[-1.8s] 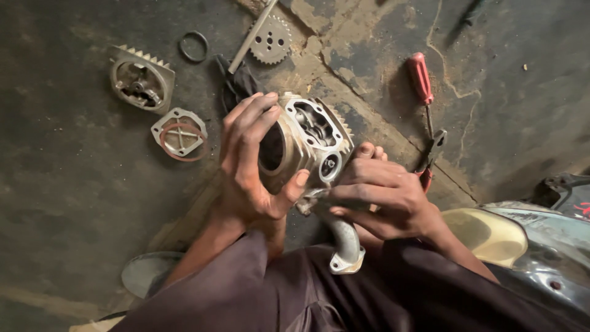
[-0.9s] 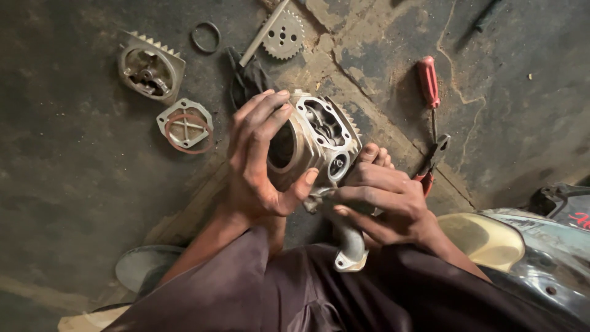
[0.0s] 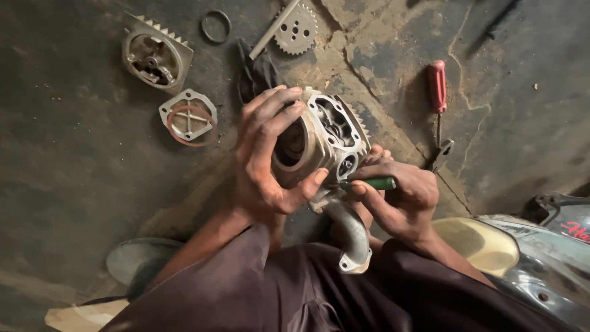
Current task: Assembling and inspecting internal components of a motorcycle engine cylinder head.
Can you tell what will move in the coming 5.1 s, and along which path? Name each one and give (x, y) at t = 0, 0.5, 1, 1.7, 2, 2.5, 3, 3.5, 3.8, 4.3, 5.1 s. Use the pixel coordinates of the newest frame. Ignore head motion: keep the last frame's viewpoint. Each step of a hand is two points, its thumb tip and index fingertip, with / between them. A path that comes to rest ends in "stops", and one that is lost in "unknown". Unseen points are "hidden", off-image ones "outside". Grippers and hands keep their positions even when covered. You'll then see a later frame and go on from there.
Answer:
small green-handled screwdriver: (369, 184) (367, 189) (361, 199) (368, 205) (360, 208) (354, 202) (353, 214) (358, 210) (359, 205) (365, 200) (360, 194)
right hand: (354, 183)/(358, 173) (348, 184)/(354, 178) (339, 194)/(344, 185) (352, 197)/(354, 188) (336, 205)/(337, 191) (335, 201)/(337, 188) (329, 218)/(330, 204) (339, 210)/(336, 199) (341, 207)/(337, 195) (341, 194)/(342, 186) (341, 196)/(343, 192)

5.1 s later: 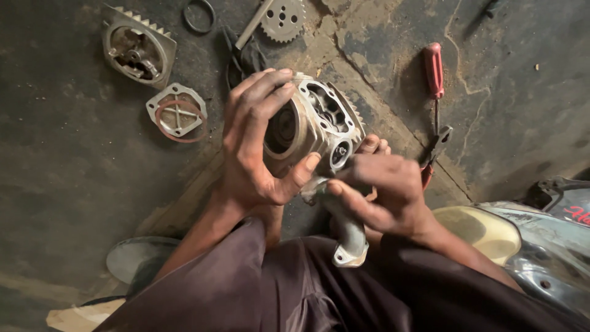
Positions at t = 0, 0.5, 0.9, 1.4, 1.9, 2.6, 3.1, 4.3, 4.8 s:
right hand: (335, 188)/(338, 184) (328, 189)/(328, 171) (331, 184)/(331, 173) (333, 181)/(333, 168) (334, 195)/(330, 182) (324, 192)/(327, 182) (337, 193)/(334, 180) (334, 193)/(326, 180) (341, 189)/(340, 183)

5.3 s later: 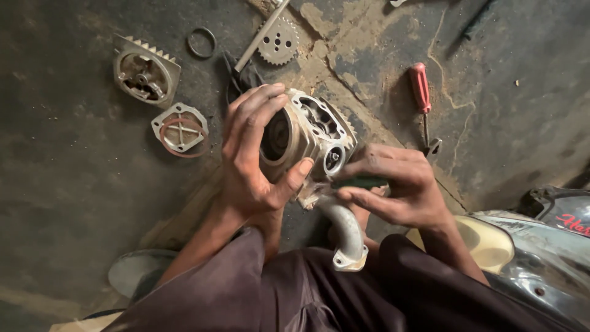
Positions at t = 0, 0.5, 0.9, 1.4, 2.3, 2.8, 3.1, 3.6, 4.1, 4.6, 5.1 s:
small green-handled screwdriver: (360, 183) (345, 191) (353, 185) (342, 188) (371, 177) (351, 187) (350, 185) (348, 183) (328, 183) (323, 175) (326, 167)
right hand: (345, 195)/(340, 174) (328, 201)/(325, 185) (336, 191)/(333, 178) (324, 196)/(318, 181) (359, 181)/(357, 165) (332, 193)/(329, 174) (338, 198)/(339, 176) (338, 207)/(333, 168) (331, 204)/(321, 175) (332, 191)/(326, 171) (342, 179)/(339, 166)

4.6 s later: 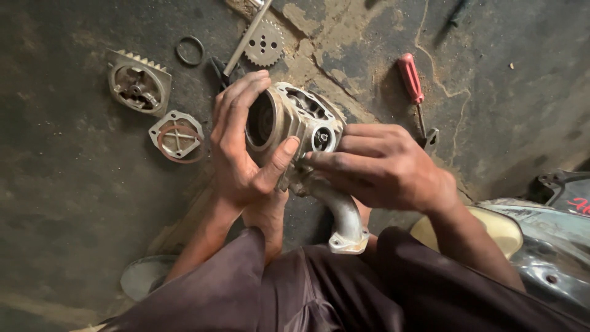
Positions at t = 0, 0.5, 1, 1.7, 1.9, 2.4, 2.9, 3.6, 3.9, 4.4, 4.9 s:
metal cylinder head with curved intake pipe: (294, 129) (297, 129) (292, 131) (299, 134) (301, 133) (297, 134) (296, 134) (291, 125) (296, 126) (291, 114) (294, 106)
small green-handled screwdriver: (310, 161) (312, 152) (304, 166) (314, 150) (317, 145) (324, 133) (339, 147) (350, 129) (364, 130) (360, 138) (344, 153)
left hand: (291, 138)/(262, 78) (290, 137)/(263, 77) (289, 138)/(260, 75) (288, 132)/(258, 67) (290, 132)/(260, 67) (290, 132)/(261, 63) (289, 129)/(260, 62) (279, 117)/(252, 59) (282, 121)/(256, 57) (277, 112)/(254, 46) (279, 103)/(261, 39)
right hand: (321, 177)/(312, 157) (330, 164)/(323, 150) (335, 185)/(316, 166) (351, 168)/(332, 145) (345, 160)/(343, 143) (329, 139)/(336, 122) (335, 155)/(330, 135) (363, 126)/(352, 115) (369, 137)/(368, 123) (349, 145)/(353, 127) (332, 164)/(336, 145)

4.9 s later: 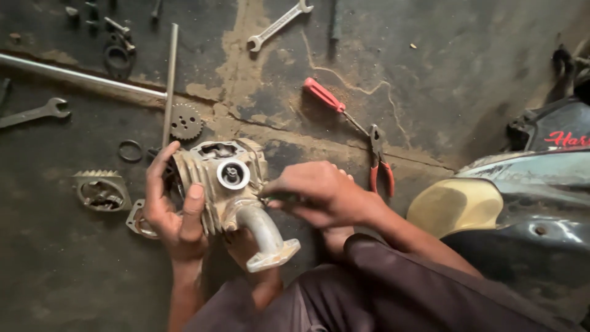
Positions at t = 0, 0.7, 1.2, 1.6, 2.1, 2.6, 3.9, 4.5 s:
metal cylinder head with curved intake pipe: (219, 182) (206, 181) (205, 180) (205, 182) (204, 180) (203, 177) stops
small green-handled screwdriver: (279, 196) (287, 174) (254, 166) (252, 161) (249, 162) hidden hidden hidden
left hand: (199, 190)/(175, 147) (166, 177)/(159, 146) (169, 179)/(159, 147) (170, 181)/(161, 148) (169, 178)/(160, 147) (169, 177)/(161, 145) stops
right hand: (274, 210)/(269, 194) (283, 183)/(277, 166) (246, 177)/(235, 150) (239, 166)/(235, 149) (240, 171)/(233, 148) (249, 188)/(223, 165) (249, 196)/(227, 170) (246, 185)/(226, 162)

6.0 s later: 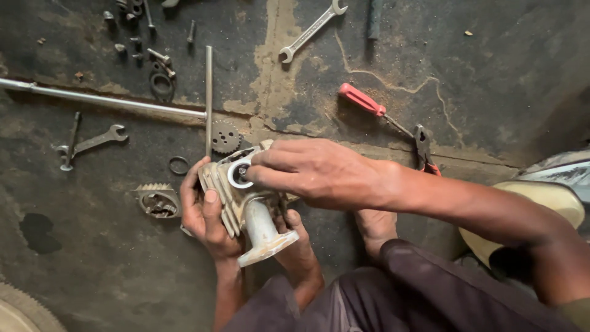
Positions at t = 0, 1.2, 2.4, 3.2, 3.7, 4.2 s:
metal cylinder head with curved intake pipe: (242, 185) (248, 181) (269, 141) (273, 202) (234, 212) (246, 209)
small green-handled screwdriver: hidden (337, 132) hidden hidden (332, 150) (332, 150)
left hand: (210, 193)/(204, 160) (213, 190)/(198, 157) (299, 199)/(214, 100) (277, 241)/(227, 205) (253, 227)/(181, 220) (255, 261)/(202, 204)
right hand: (279, 188)/(251, 173) (331, 123)/(326, 103) (375, 77)/(329, 86) (387, 141)/(335, 133) (285, 284)/(254, 272) (292, 278)/(264, 256)

